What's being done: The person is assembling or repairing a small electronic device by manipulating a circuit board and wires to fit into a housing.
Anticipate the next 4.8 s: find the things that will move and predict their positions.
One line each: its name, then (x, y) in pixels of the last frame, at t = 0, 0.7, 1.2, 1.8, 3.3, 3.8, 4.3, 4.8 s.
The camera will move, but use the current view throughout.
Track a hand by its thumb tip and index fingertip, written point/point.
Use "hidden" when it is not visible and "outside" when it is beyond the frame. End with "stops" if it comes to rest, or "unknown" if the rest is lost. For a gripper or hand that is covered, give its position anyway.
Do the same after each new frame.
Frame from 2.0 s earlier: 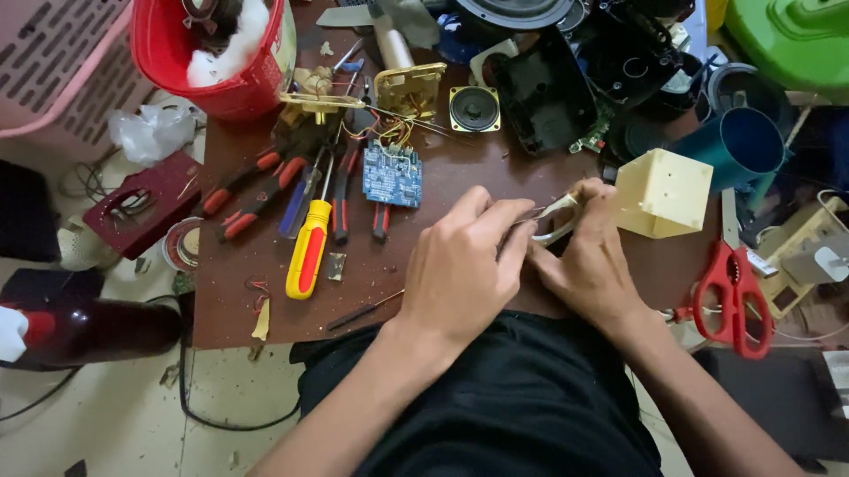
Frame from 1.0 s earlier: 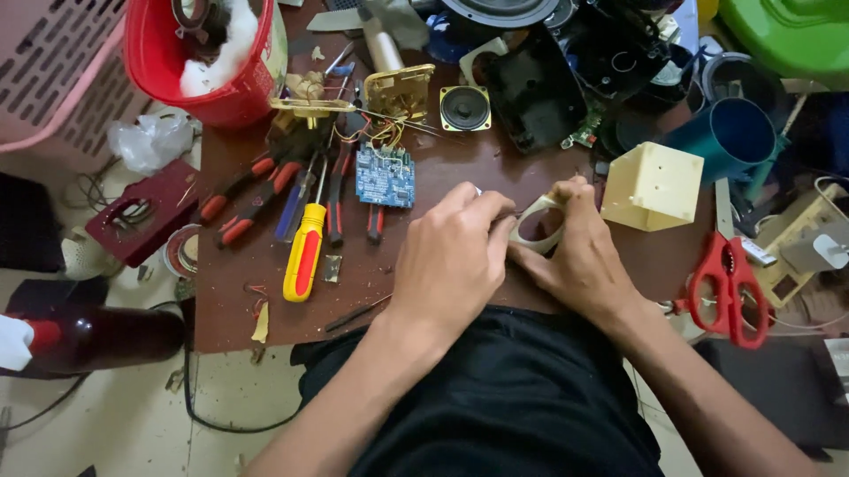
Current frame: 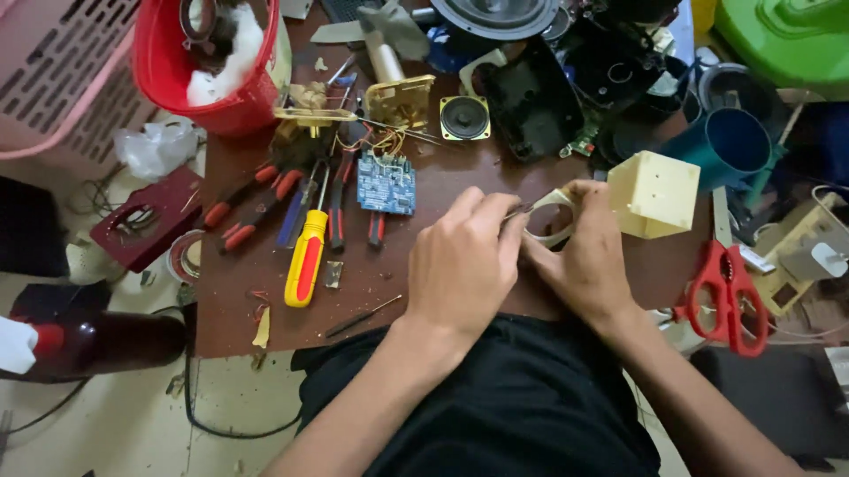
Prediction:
cream plastic speaker frame with round opening: (550, 217) (550, 217) (529, 242) (543, 220) (528, 234) (529, 233) (532, 229) (535, 227)
short metal tweezers: (517, 212) (518, 214) (503, 212) (486, 209) (483, 191) (477, 190) (484, 192) (488, 192)
left hand: (521, 218)/(515, 208) (516, 223)/(518, 208) (492, 220)/(493, 222) (489, 211)/(495, 197) (514, 192)/(502, 200) (507, 193)/(501, 201) (512, 196)/(512, 199) (511, 195)/(508, 201)
right hand: (518, 229)/(562, 189) (518, 234)/(562, 191) (509, 267)/(534, 215) (507, 236)/(562, 197) (502, 255)/(536, 204) (502, 260)/(538, 204) (501, 253)/(543, 203) (493, 251)/(541, 193)

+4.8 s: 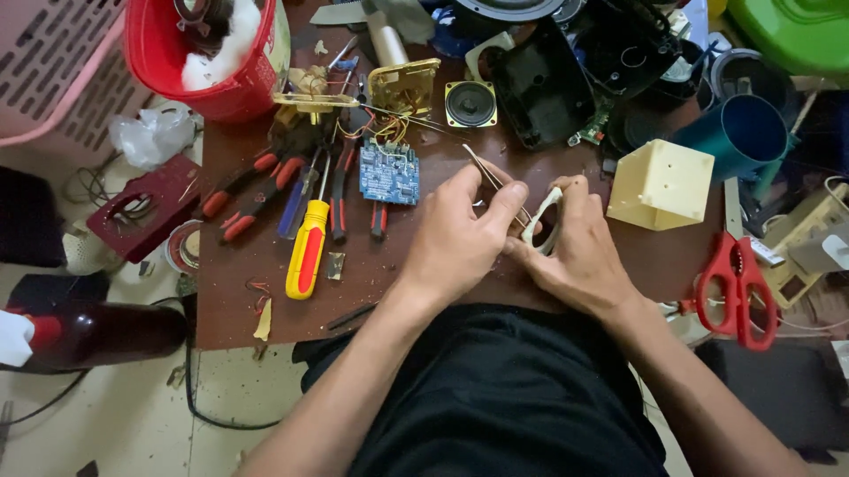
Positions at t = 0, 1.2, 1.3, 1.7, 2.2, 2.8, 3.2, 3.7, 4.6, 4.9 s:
cream plastic speaker frame with round opening: (543, 220) (550, 205) (551, 202) (553, 196) (536, 191) stops
short metal tweezers: (496, 183) hidden hidden (499, 238) (499, 238) (499, 238) hidden hidden hidden hidden
long flat metal tweezers: (411, 119) (411, 119) (411, 119) (423, 142) (439, 171) (457, 206) (517, 258) (510, 270) (517, 278) (519, 265)
left hand: (521, 186)/(517, 192) (534, 196)/(496, 220) (508, 184)/(486, 174) (421, 156)/(427, 131) (443, 149)/(451, 127) (466, 215)/(480, 171) (541, 235)/(552, 212) (533, 244)/(543, 228) (526, 237)/(536, 239) (531, 227)/(541, 229)
right hand: (500, 243)/(550, 185) (515, 217)/(547, 154) (518, 209)/(554, 146) (509, 219)/(564, 154) (491, 212)/(549, 153) (507, 214)/(548, 156) (511, 222)/(535, 154) (511, 224)/(532, 160) stops

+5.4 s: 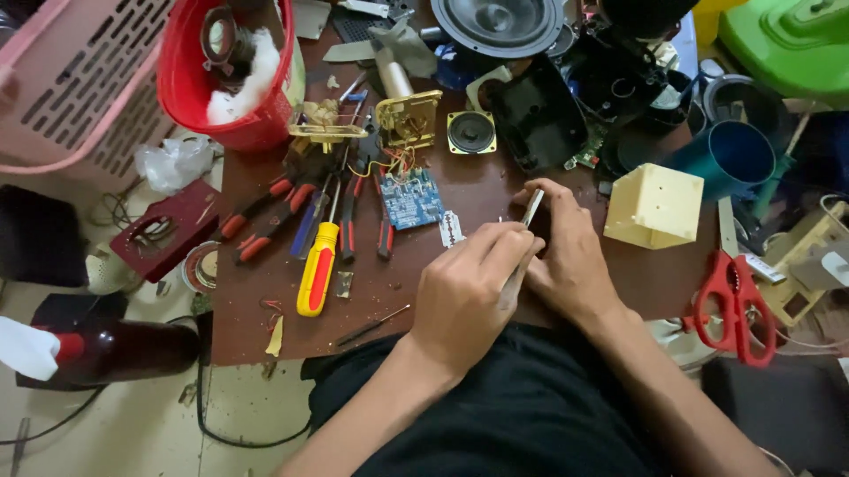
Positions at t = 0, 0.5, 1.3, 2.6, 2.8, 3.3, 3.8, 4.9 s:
long flat metal tweezers: (513, 280) (520, 281) (512, 277) (527, 274) (526, 265) (523, 267) (522, 265) (507, 256)
left hand: (535, 244)/(533, 243) (539, 243)/(542, 237) (541, 244)/(536, 236) (536, 234)/(543, 231) (533, 228)/(544, 221) (548, 232)/(539, 225) (546, 228)/(540, 227) (539, 229)/(535, 222)

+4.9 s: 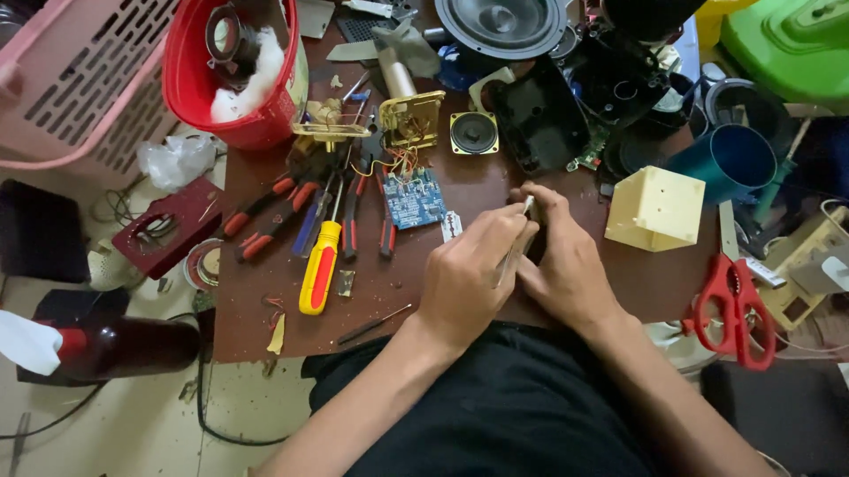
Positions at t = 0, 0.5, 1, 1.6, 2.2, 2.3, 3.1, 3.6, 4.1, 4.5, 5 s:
long flat metal tweezers: (508, 257) (511, 264) (518, 255) (525, 259) (524, 251) (520, 256) (533, 248) (527, 255) (541, 250) (544, 245) (513, 239)
left hand: (540, 230)/(536, 223) (528, 234)/(531, 230) (522, 229)/(531, 226) (533, 227)/(542, 222) (535, 225)/(541, 218) (536, 230)/(540, 225) (537, 219)/(547, 217) (535, 221)/(543, 220) (533, 217)/(541, 232) (526, 214)/(545, 223) (532, 209)/(535, 208)

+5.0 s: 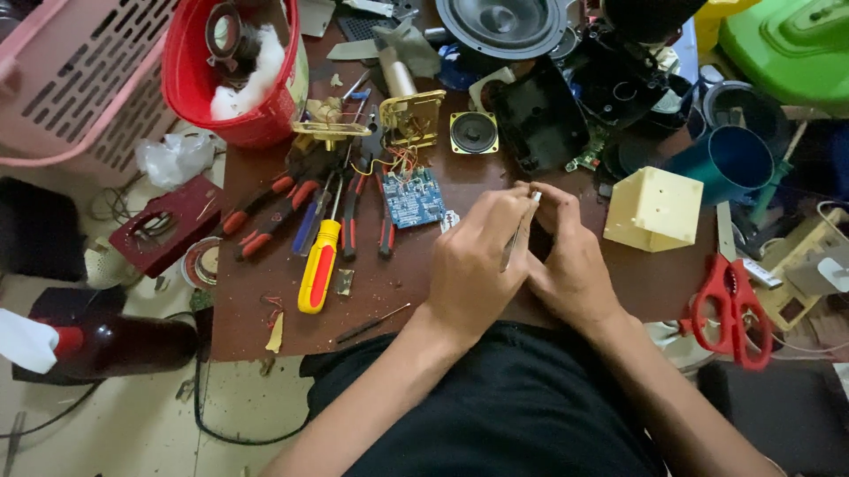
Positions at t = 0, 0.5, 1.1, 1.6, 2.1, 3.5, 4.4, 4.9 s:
long flat metal tweezers: (513, 238) (523, 245) (526, 245) (521, 247) (494, 219) (519, 245) (506, 229) (509, 229)
left hand: (533, 208)/(536, 207) (534, 222)/(539, 219) (529, 213)/(539, 217) (528, 214)/(537, 213) (526, 200)/(516, 202) (537, 215)/(539, 216) (535, 202)/(531, 206) (536, 206)/(534, 209)

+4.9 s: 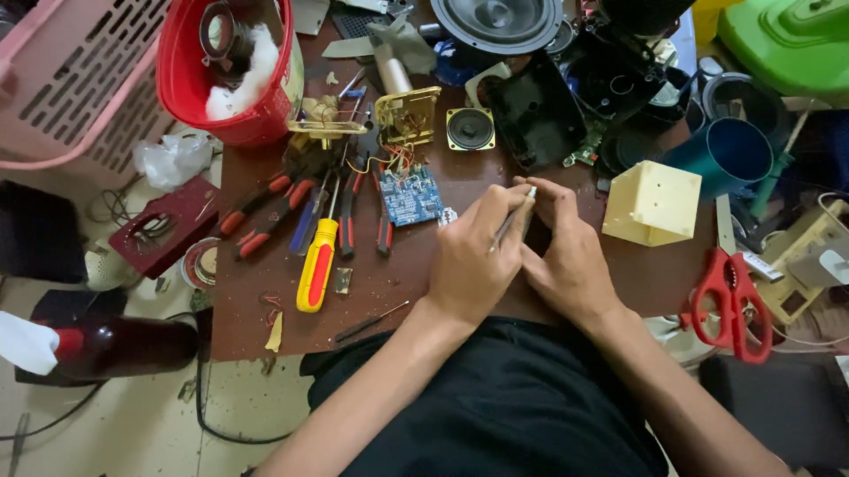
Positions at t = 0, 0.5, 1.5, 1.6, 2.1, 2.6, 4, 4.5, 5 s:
long flat metal tweezers: (505, 225) (499, 214) (514, 229) (510, 219) (483, 215) (499, 210) (473, 167) stops
left hand: (532, 202)/(530, 205) (527, 189)/(523, 194) (536, 203)/(536, 203) (530, 196)/(528, 198) (525, 192)/(514, 195) (525, 192)/(518, 196) (452, 238)/(451, 197) (442, 234)/(467, 218) (441, 235)/(458, 209)
right hand: (512, 243)/(528, 176) (508, 244)/(534, 175) (506, 239)/(536, 185) (509, 238)/(538, 185) (509, 242)/(540, 187) (506, 245)/(534, 187) (527, 215)/(539, 232) stops

